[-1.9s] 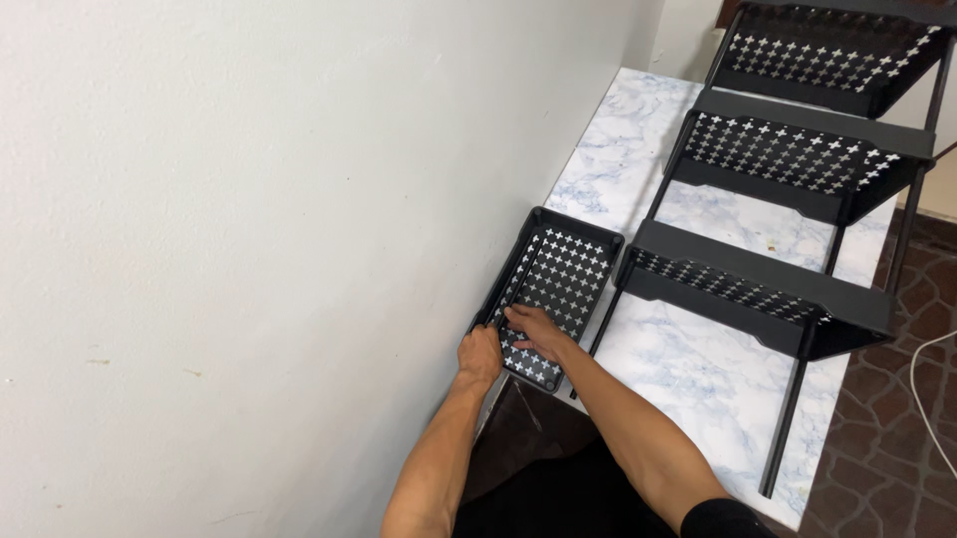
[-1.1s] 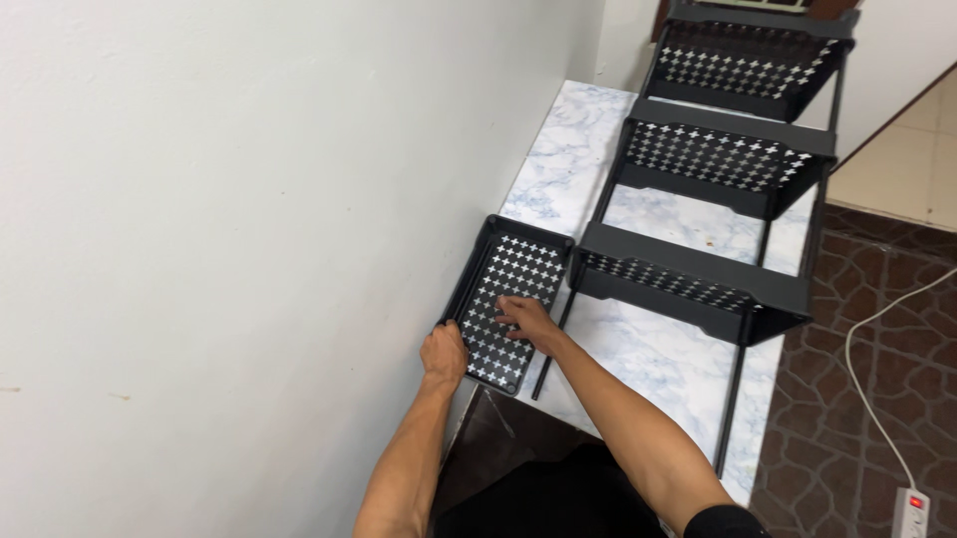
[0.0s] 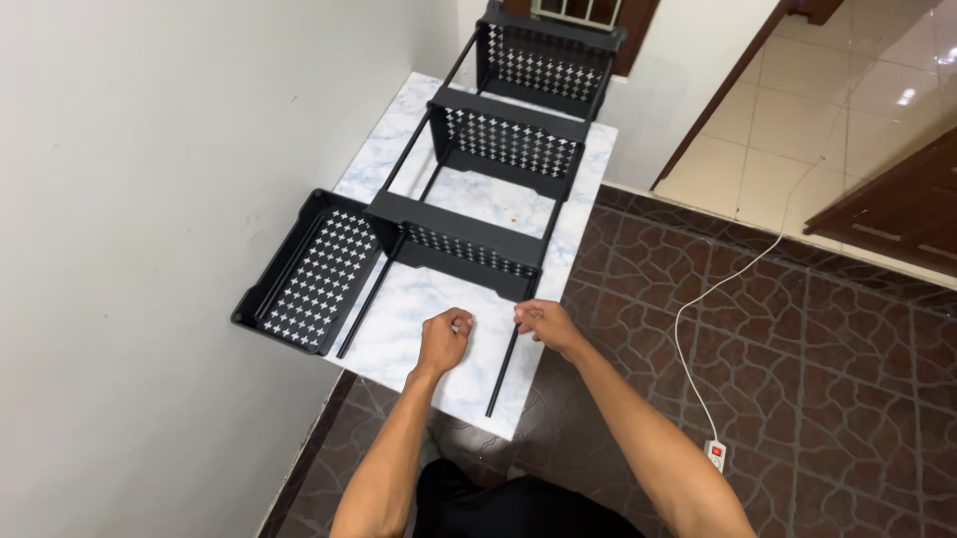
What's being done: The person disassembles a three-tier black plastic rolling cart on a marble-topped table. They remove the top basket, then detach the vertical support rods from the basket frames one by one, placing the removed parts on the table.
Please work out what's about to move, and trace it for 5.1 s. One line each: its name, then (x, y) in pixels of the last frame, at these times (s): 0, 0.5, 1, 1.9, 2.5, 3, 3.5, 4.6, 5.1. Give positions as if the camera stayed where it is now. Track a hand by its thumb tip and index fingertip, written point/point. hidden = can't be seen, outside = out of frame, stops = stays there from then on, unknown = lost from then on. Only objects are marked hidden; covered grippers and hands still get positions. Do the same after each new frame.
black plastic tiered cart: (504, 152) (504, 152) (501, 155) (510, 163) (533, 146) (515, 120) (518, 126) (521, 109) (518, 104)
black support rod: (502, 369) (502, 369) (502, 369) (502, 369) (502, 369) (502, 369) (502, 369) (474, 290) (484, 273)
left hand: (466, 320)/(468, 318) (505, 310)/(491, 287) (544, 305)/(518, 293) (567, 289)/(556, 290) (556, 238)/(548, 239) (492, 173)/(501, 181) (465, 170)/(473, 176) (498, 222)/(492, 214) (498, 228)/(484, 240)
right hand: (519, 312)/(515, 312) (563, 297)/(559, 294) (577, 238)/(574, 238) (575, 192)/(586, 166) (576, 126)/(592, 94) (530, 80)/(537, 42) (518, 81)/(531, 56) (516, 146)/(527, 137) (518, 141)/(526, 134)

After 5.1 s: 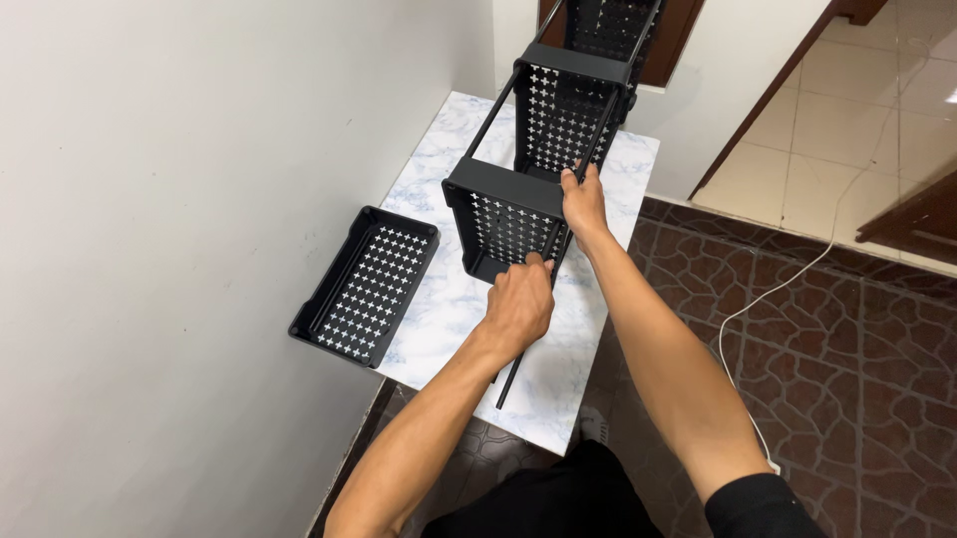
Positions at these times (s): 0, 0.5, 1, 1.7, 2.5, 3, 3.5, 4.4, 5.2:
black plastic tiered cart: (562, 131) (562, 136) (555, 141) (557, 144) (568, 146) (577, 136) (573, 145) (572, 149) (575, 162)
black support rod: (526, 306) (525, 307) (521, 311) (525, 311) (521, 308) (512, 298) (512, 291) (507, 299) (519, 302)
left hand: (550, 266)/(534, 278) (536, 257)/(554, 282) (536, 277)/(524, 294) (535, 310)/(518, 319) (527, 312)/(513, 328) (522, 309)/(500, 318) (515, 303)/(497, 328) (503, 313)/(506, 341) (525, 323)/(513, 333)
right hand: (566, 171)/(573, 163) (567, 175)/(574, 166) (560, 175)/(567, 167) (562, 183)/(570, 174) (557, 185)/(569, 178) (558, 183)/(570, 181) (561, 221)/(552, 239) (526, 261)/(515, 257) (538, 250)/(528, 254)

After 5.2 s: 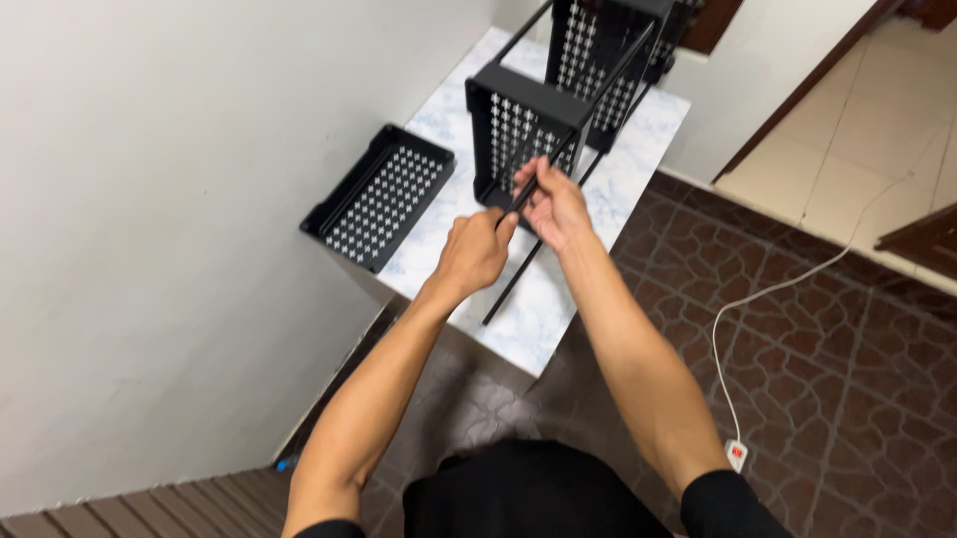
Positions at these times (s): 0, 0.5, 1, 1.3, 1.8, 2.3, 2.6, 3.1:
black plastic tiered cart: (591, 63) (565, 90) (554, 76) stops
left hand: (515, 215)/(503, 227) (509, 223)/(498, 243) (508, 224)/(497, 236) (509, 228)/(495, 233) (507, 224)/(496, 241) (505, 219)/(500, 241) (505, 225)/(498, 233) (496, 227)/(487, 238)

